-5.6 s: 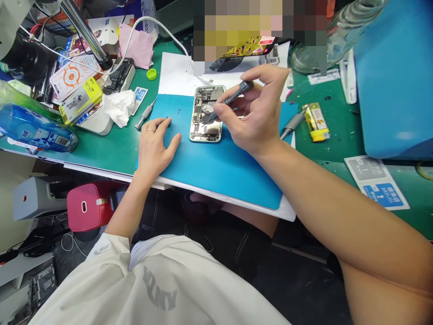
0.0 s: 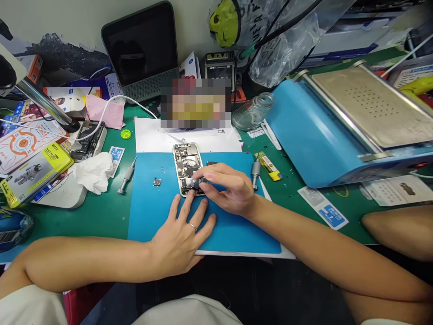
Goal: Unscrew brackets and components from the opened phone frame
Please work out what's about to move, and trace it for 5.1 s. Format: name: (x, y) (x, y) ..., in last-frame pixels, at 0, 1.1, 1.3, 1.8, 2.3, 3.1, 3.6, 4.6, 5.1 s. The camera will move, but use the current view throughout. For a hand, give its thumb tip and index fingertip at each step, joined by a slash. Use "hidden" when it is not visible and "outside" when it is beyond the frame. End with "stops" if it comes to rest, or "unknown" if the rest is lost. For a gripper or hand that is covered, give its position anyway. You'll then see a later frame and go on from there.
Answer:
dark gray precision screwdriver: (198, 182) (199, 179) (198, 179) (199, 179) (199, 180) (202, 176) (203, 177) (207, 191) (211, 183)
right hand: (200, 186)/(205, 178) (201, 184)/(208, 171) (201, 184)/(208, 172) (201, 185)/(207, 171) (202, 184)/(207, 170) (202, 183)/(212, 166) (202, 185)/(212, 167) (203, 198)/(217, 183) (203, 190)/(221, 174)

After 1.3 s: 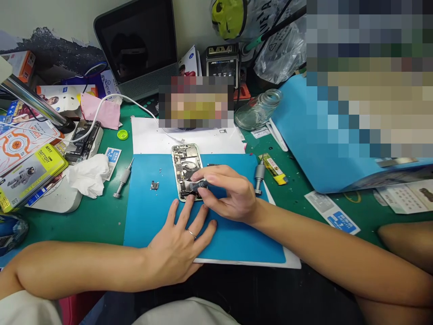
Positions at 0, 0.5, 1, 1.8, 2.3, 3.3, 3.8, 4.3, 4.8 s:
dark gray precision screwdriver: (196, 186) (197, 186) (197, 187) (200, 183) (201, 184) (206, 200) (210, 191) (205, 185) (195, 186)
right hand: (200, 190)/(206, 180) (199, 191)/(205, 179) (201, 190)/(205, 178) (201, 189)/(210, 174) (201, 191)/(211, 175) (202, 206)/(216, 193) (202, 197)/(221, 184) (200, 192)/(212, 175) (194, 192)/(202, 178)

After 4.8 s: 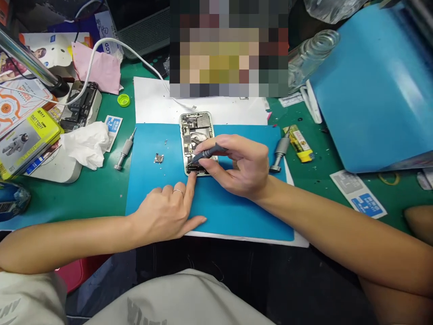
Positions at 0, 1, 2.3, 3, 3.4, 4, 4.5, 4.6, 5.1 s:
dark gray precision screwdriver: (204, 154) (200, 157) (192, 157) (194, 153) stops
left hand: (205, 218)/(193, 177) (204, 219)/(196, 178) (201, 216)/(186, 186) (201, 218)/(193, 179) stops
right hand: (201, 164)/(216, 141) (200, 166)/(213, 148) (188, 164)/(190, 152) (192, 160)/(202, 138) (193, 160)/(200, 141) (197, 158)/(202, 141) (194, 163)/(199, 153) (192, 162)/(199, 152) (196, 160)/(201, 146)

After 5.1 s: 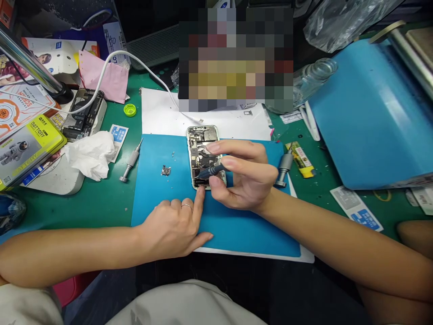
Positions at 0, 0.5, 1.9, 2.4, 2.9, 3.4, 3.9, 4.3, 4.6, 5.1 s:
dark gray precision screwdriver: (210, 171) (210, 172) (211, 185) (211, 183) (207, 182) (206, 180) (208, 179) stops
left hand: (211, 234)/(202, 190) (212, 234)/(203, 190) (212, 235)/(199, 195) (211, 236)/(196, 196) (206, 242)/(191, 195) stops
right hand: (209, 177)/(222, 167) (206, 180)/(222, 170) (202, 190)/(220, 177) (202, 191)/(228, 174) (199, 191)/(207, 182) (197, 189)/(203, 175) (197, 189)/(202, 176) (198, 187)/(202, 181) (199, 186)/(205, 179) (200, 185)/(210, 173)

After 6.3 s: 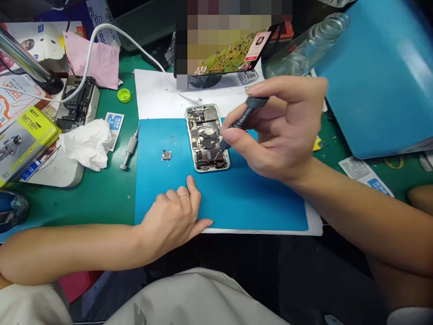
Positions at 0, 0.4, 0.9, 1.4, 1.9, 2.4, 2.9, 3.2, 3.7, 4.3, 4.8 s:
dark gray precision screwdriver: (238, 125) (243, 130) (238, 126) (239, 123) (239, 124) (239, 123) (239, 123) (239, 123) (261, 127) (221, 148) (249, 143)
left hand: (210, 221)/(190, 178) (206, 220)/(192, 183) (206, 211)/(199, 166) (206, 210)/(201, 167) (207, 211)/(200, 167) (206, 210)/(199, 168) (206, 210)/(199, 169) (206, 210)/(200, 168) (212, 214)/(207, 171) (215, 210)/(204, 206) (216, 192)/(211, 180)
right hand: (221, 139)/(244, 100) (229, 135)/(250, 103) (227, 132)/(241, 105) (225, 132)/(242, 104) (223, 132)/(242, 103) (224, 131)/(242, 105) (221, 134)/(242, 104) (223, 133)/(242, 103) (233, 145)/(270, 97) (211, 161)/(232, 132) (233, 152)/(259, 116)

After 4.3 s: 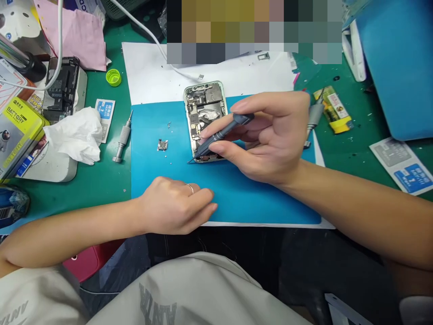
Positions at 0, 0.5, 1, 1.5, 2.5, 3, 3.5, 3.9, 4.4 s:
dark gray precision screwdriver: (220, 136) (253, 130) (247, 135) (249, 133) (247, 136) (280, 101) (250, 122) (247, 125) (237, 139)
left hand: (214, 204)/(203, 199) (215, 186)/(211, 172) (211, 187)/(209, 183) (213, 188)/(206, 185) (216, 190)/(206, 185) (216, 202)/(210, 186) (211, 194)/(203, 155) stops
right hand: (209, 152)/(233, 117) (233, 141)/(268, 94) (225, 153)/(263, 98) (228, 153)/(271, 96) (228, 155)/(262, 106) (246, 124)/(319, 55) (226, 140)/(273, 91) (221, 148)/(260, 96) (226, 151)/(253, 126)

